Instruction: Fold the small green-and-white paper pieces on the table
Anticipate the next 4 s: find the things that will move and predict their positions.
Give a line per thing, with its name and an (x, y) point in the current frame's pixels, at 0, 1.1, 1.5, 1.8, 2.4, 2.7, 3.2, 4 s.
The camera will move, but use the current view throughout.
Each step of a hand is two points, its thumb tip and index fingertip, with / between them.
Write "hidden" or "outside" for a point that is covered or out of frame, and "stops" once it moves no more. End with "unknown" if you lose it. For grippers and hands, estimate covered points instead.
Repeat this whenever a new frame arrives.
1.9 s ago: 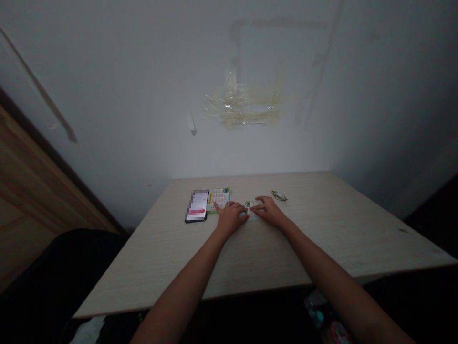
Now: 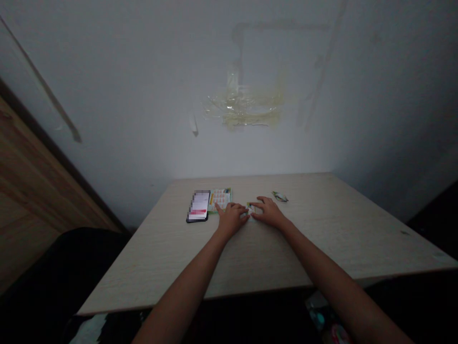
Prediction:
left hand: (249, 216)/(249, 212) (249, 216)/(250, 212) (249, 216)/(250, 211) (251, 218)/(246, 208) (247, 217)/(246, 205) (243, 212)/(248, 201) (246, 210)/(249, 208) (250, 216)/(251, 213)
right hand: (252, 215)/(251, 203) (252, 223)/(252, 204) (254, 215)/(252, 204) (255, 215)/(253, 204) (255, 214)/(253, 200) (257, 207)/(256, 206) (258, 210)/(257, 210) (258, 210)/(261, 211)

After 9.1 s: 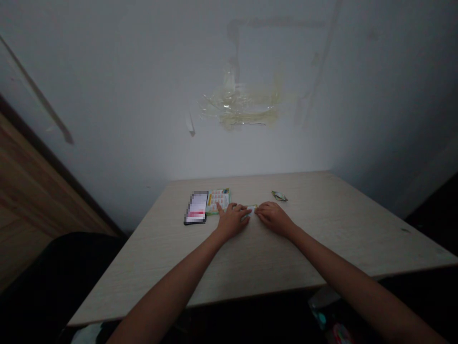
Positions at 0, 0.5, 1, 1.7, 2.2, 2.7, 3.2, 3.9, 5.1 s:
right hand: (258, 215)/(254, 215) (259, 212)/(255, 210) (259, 210)/(255, 208) (259, 212)/(255, 210) (257, 214)/(255, 214) (259, 212)/(254, 212) (258, 210)/(255, 209) (259, 209)/(256, 205) (258, 215)/(257, 210)

